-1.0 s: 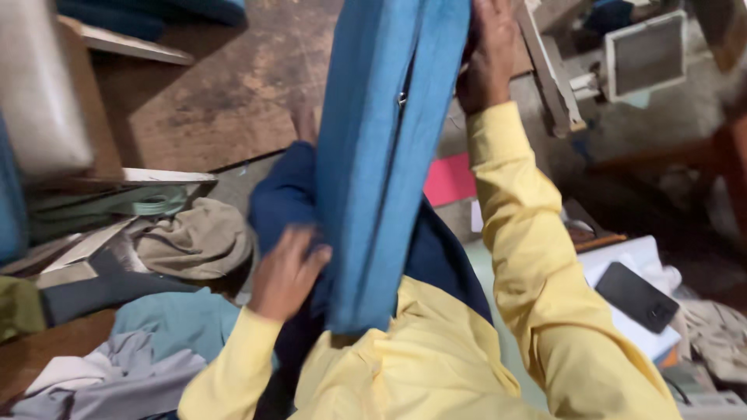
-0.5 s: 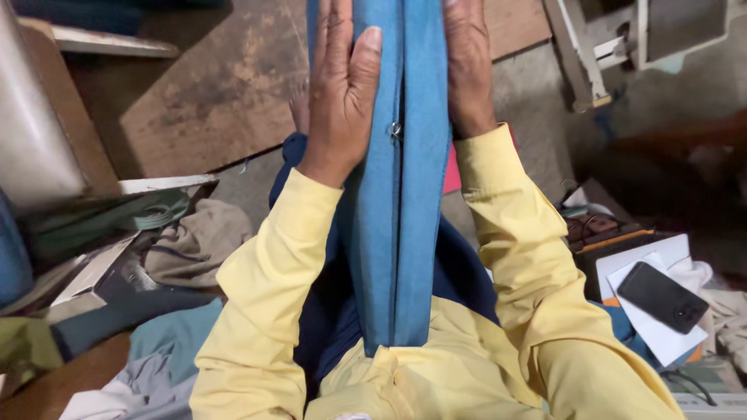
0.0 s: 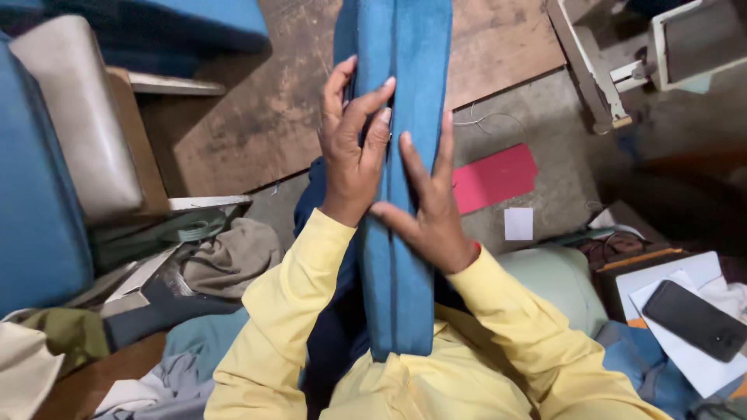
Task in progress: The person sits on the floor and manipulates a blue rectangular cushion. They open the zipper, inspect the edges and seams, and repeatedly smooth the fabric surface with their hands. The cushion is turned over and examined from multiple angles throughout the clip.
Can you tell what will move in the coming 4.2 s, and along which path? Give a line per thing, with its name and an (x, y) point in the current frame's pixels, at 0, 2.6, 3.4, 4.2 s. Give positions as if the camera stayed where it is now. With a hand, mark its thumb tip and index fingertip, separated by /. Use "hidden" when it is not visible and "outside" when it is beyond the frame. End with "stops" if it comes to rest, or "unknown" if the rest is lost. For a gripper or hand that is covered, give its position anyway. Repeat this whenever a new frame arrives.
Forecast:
blue rectangular zippered cushion: (403, 128) (370, 214) (306, 180) (355, 126)
left hand: (384, 111)/(387, 86) (363, 252)/(337, 209) (301, 227)/(266, 201) (358, 186)/(334, 169)

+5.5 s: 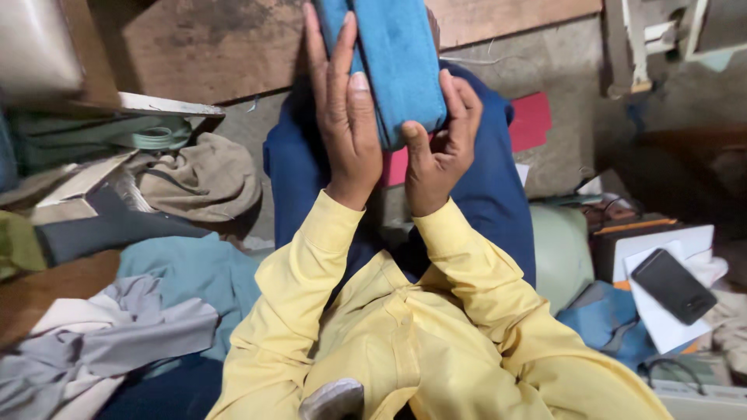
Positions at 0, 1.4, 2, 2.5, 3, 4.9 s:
blue rectangular zippered cushion: (385, 52) (375, 37) (381, 72) (415, 74) (414, 65) (491, 85)
left hand: (350, 78)/(346, 30) (370, 113)/(355, 66) (312, 91)/(311, 45) (355, 77)/(346, 37) (384, 97)/(372, 52) unknown
right hand: (405, 123)/(442, 75) (411, 102)/(416, 91) (476, 121)/(438, 73) (452, 108)/(465, 71) (471, 106)/(505, 49) (726, 104)/(745, 79)

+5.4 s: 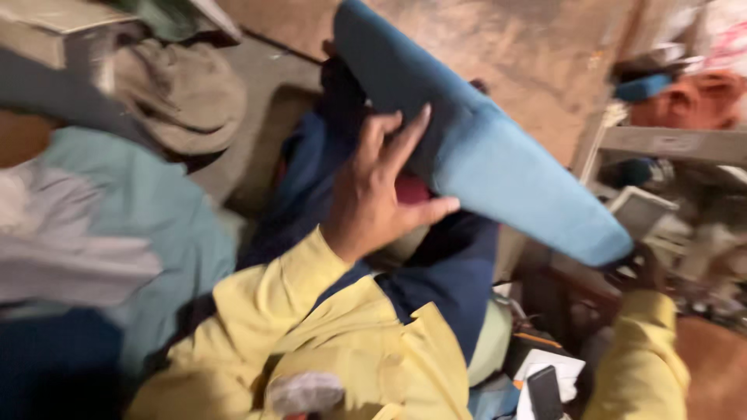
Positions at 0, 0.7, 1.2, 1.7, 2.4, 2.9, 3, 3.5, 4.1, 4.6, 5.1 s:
blue rectangular zippered cushion: (479, 146) (480, 132) (483, 145) (457, 140) (471, 146) (489, 139) (491, 142) (484, 162) (501, 159) (593, 168) (602, 176)
left hand: (454, 206)/(428, 111) (435, 117)/(396, 24) (414, 130)/(431, 101) (300, 30)/(323, 36) (460, 152)/(456, 132) (445, 155)/(443, 146) (464, 160)/(465, 149) (426, 107)/(428, 101) (566, 226)/(576, 208) (620, 256)/(643, 236) (568, 253)/(596, 217)
right hand: (623, 246)/(632, 232) (564, 192)/(574, 178) (571, 198)/(581, 182) (499, 167)/(519, 153) (500, 168)/(494, 149) (488, 169)/(505, 148) (487, 172)/(511, 154) (641, 238)/(615, 229) (627, 241)/(601, 228) (620, 253)/(628, 221) (617, 270)/(582, 244)

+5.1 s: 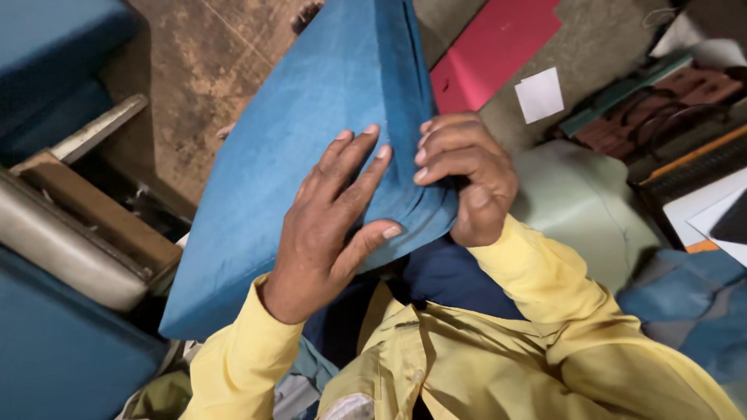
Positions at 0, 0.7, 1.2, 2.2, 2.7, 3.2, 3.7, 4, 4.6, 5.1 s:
blue rectangular zippered cushion: (298, 163) (295, 170) (298, 167) (323, 162) (279, 168) (301, 163) (286, 164) (292, 165) (286, 156) (265, 182)
left hand: (403, 233)/(387, 150) (429, 229)/(417, 134) (436, 235)/(409, 128) (222, 241)/(219, 229) (443, 141)/(455, 75) (320, 117)/(314, 87) (462, 151)/(465, 87) (429, 147)/(449, 78) (437, 142)/(445, 66) (449, 110)/(460, 47)
right hand: (474, 187)/(430, 174) (481, 180)/(451, 173) (475, 183)/(463, 178) (483, 197)/(488, 181) (499, 186)/(491, 177) (474, 192)/(469, 150) (493, 155)/(474, 144) (475, 163)/(475, 148) (460, 187)/(457, 158) (461, 204)/(441, 195)

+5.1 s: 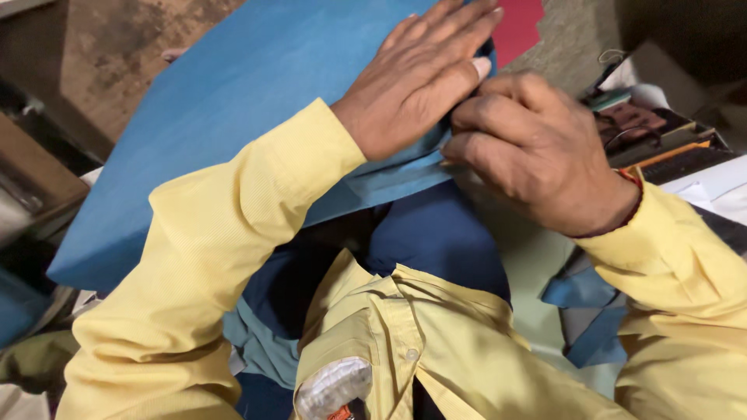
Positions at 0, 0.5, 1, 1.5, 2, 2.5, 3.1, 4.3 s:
blue rectangular zippered cushion: (257, 99) (230, 121) (271, 136) (237, 148) (283, 85) (305, 58) (285, 86) (271, 98)
left hand: (470, 70)/(488, 13) (486, 52)/(506, 12) (282, 75)/(276, 52) (410, 93)/(391, 55) (433, 183)/(395, 38) (443, 171)/(417, 53) (417, 220)/(398, 125) (318, 186)/(294, 173)
right hand: (465, 165)/(453, 149) (429, 165)/(427, 146) (402, 150)/(418, 128) (424, 130)/(439, 118) (447, 74)/(439, 58) (432, 48)/(435, 48) outside (365, 125)/(353, 119)

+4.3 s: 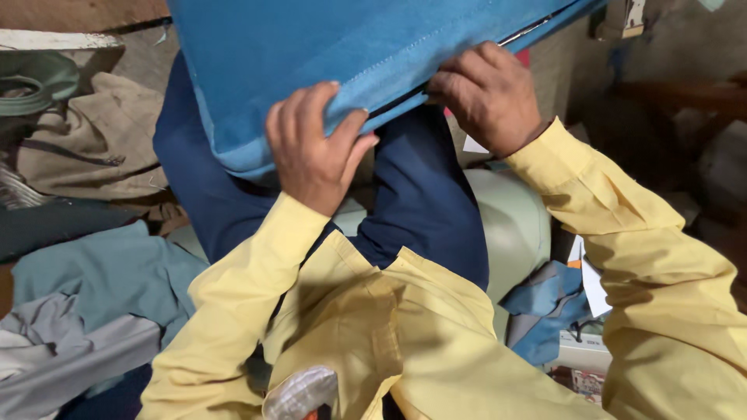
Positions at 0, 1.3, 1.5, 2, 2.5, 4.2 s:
blue rectangular zippered cushion: (362, 29) (327, 62) (327, 40) (330, 32) (335, 39) (266, 131)
left hand: (368, 142)/(357, 119) (343, 155)/(323, 116) (350, 125)/(325, 79) (361, 117)/(342, 91) (189, 141)/(164, 125) (337, 269)/(296, 259)
right hand: (438, 97)/(437, 86) (375, 177)/(366, 157) (376, 174)/(367, 154) (370, 117)/(378, 65) unknown

